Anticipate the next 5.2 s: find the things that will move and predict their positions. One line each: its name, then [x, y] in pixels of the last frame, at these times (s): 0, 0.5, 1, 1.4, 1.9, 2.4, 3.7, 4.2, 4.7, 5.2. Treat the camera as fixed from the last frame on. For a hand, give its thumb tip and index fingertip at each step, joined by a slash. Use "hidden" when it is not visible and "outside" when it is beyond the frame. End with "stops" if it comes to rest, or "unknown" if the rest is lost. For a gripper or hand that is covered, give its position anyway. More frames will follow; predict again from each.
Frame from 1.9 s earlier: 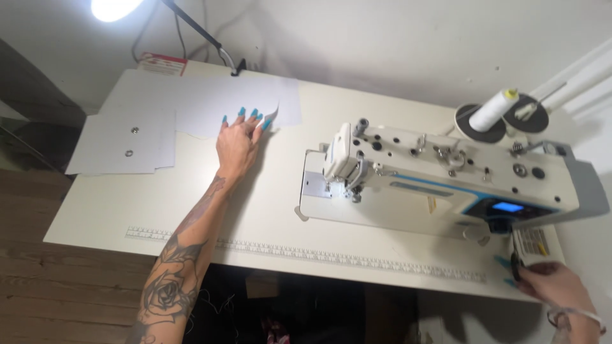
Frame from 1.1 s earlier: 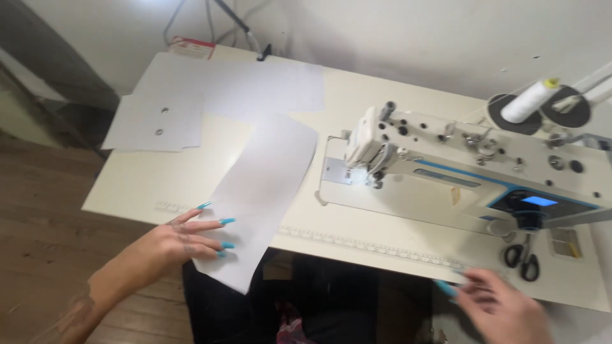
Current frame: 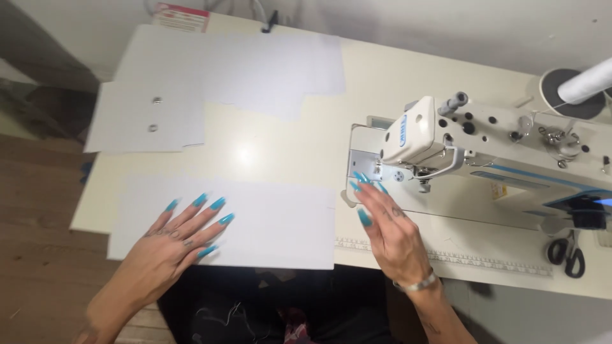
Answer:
long white fabric strip: [225, 225] [252, 215] [265, 222] [265, 222] [265, 222] [265, 222] [271, 217] stops
white fabric square with two eyelets: [145, 116] [145, 116] [145, 116] [141, 127] [178, 136] [333, 229] [328, 223] stops
left hand: [204, 248]/[227, 218] [243, 243]/[264, 210] [185, 175]/[167, 133] [145, 161]/[141, 135] [164, 157]/[158, 148] [295, 268]/[295, 222] [262, 251]/[266, 206] stops
right hand: [362, 220]/[355, 192] [335, 262]/[332, 219] [351, 288]/[359, 236] [327, 272]/[334, 227] [346, 272]/[349, 232] [361, 246]/[373, 227] [353, 269]/[359, 240] stops

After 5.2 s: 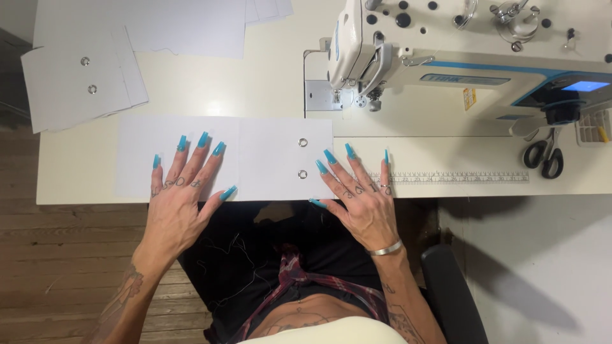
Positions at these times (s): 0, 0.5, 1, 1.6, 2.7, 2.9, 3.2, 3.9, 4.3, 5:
long white fabric strip: [225, 159] [225, 159] [225, 159] [232, 148] [233, 137] [234, 135] [234, 132] [225, 154] [227, 151] [234, 139]
white fabric square with two eyelets: [286, 159] [286, 159] [286, 159] [294, 144] [293, 137] [295, 133] [293, 134] [289, 146] [293, 143] [295, 137]
left hand: [226, 192]/[219, 147] [224, 193]/[220, 149] [234, 200]/[228, 152] [259, 189]/[267, 152] [256, 179]/[265, 145] [256, 178]/[267, 143] [252, 174]/[261, 135] [247, 189]/[260, 158] [252, 187]/[265, 155] [253, 179]/[266, 145]
right hand: [318, 199]/[322, 172] [318, 199]/[321, 171] [320, 200]/[321, 171] [330, 181]/[329, 153] [331, 175]/[330, 149] [331, 174]/[327, 145] [329, 169]/[330, 142] [326, 187]/[325, 157] [332, 185]/[326, 156] [335, 177]/[330, 149]

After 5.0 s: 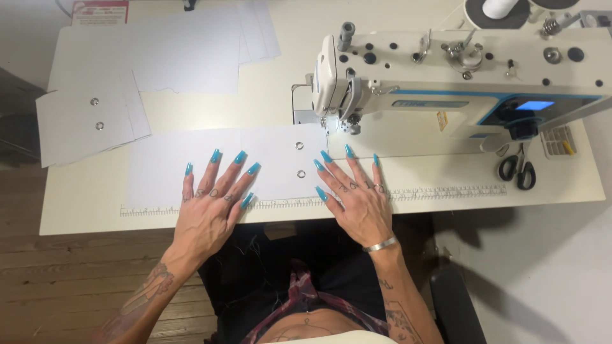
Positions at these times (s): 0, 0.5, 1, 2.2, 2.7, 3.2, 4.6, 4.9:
left hand: [247, 201]/[258, 169] [248, 198]/[257, 166] [249, 195]/[257, 164] [231, 189]/[231, 152] [134, 131]/[117, 109] [136, 134]/[125, 112] [92, 115]/[78, 153] [112, 124]/[104, 116]

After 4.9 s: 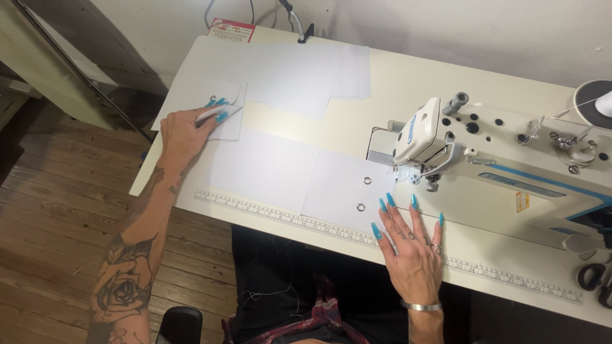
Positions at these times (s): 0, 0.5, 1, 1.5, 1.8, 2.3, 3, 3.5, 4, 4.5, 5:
long white fabric strip: [301, 180] [301, 180] [301, 180] [300, 177] [299, 176] [301, 177] [302, 178] [303, 177] [301, 178] [297, 183] [290, 187]
left hand: [221, 117]/[216, 109] [268, 170]/[268, 132] [349, 233]/[363, 203] [347, 233]/[361, 205] [346, 232]/[360, 205] [348, 232]/[361, 205] [348, 232]/[363, 205] [349, 233]/[364, 204] [353, 229]/[366, 201] [368, 221]/[380, 196] [363, 226]/[372, 201]
right hand: [377, 235]/[381, 209] [380, 232]/[384, 205] [384, 230]/[384, 206] [384, 231]/[385, 208] [384, 231]/[384, 207] [383, 232]/[385, 208] [386, 235]/[401, 211] [386, 251]/[400, 228] [372, 253]/[380, 224] [373, 257]/[374, 230] [371, 261]/[370, 235]

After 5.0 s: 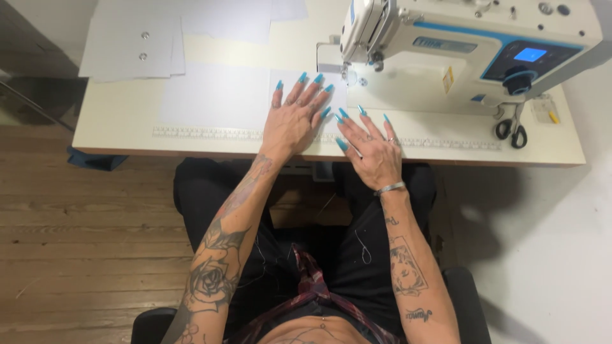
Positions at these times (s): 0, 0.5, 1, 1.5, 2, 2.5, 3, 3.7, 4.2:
long white fabric strip: [253, 97] [257, 92] [267, 81] [267, 64] [270, 51] [272, 46] [269, 42] [268, 30] [272, 29]
white fabric square with two eyelets: [306, 99] [310, 96] [315, 86] [314, 69] [314, 57] [316, 50] [314, 43] [314, 32] [318, 27]
left hand: [329, 109]/[332, 90] [331, 103]/[333, 85] [333, 93]/[335, 74] [335, 77]/[337, 60] [332, 68]/[336, 49] [334, 56]/[337, 36] [332, 47]/[335, 29] [331, 39]/[336, 20] [309, 31]/[321, 11]
right hand: [342, 142]/[336, 123] [345, 138]/[339, 119] [344, 130]/[343, 110] [342, 112]/[343, 96] [341, 104]/[344, 87] [339, 123]/[348, 95] [338, 123]/[345, 97] [335, 126]/[344, 98] [344, 119]/[349, 92]

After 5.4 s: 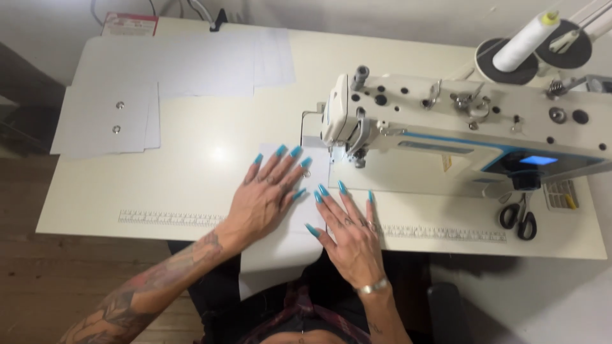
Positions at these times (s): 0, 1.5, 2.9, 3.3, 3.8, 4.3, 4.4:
long white fabric strip: [287, 227] [288, 219] [286, 242] [286, 243] [291, 228] [293, 213] [294, 211]
white fabric square with two eyelets: [295, 178] [292, 175] [287, 203] [287, 206] [294, 192] [296, 176] [297, 174]
left hand: [300, 194]/[305, 161] [297, 189]/[304, 157] [305, 211]/[312, 187] [306, 211]/[313, 186] [308, 198]/[317, 173] [310, 180]/[318, 156] [313, 177]/[320, 153]
right hand: [312, 233]/[316, 201] [312, 221]/[318, 195] [318, 260]/[310, 238] [317, 261]/[311, 238] [322, 254]/[318, 229] [317, 244]/[320, 215] [316, 241]/[319, 211]

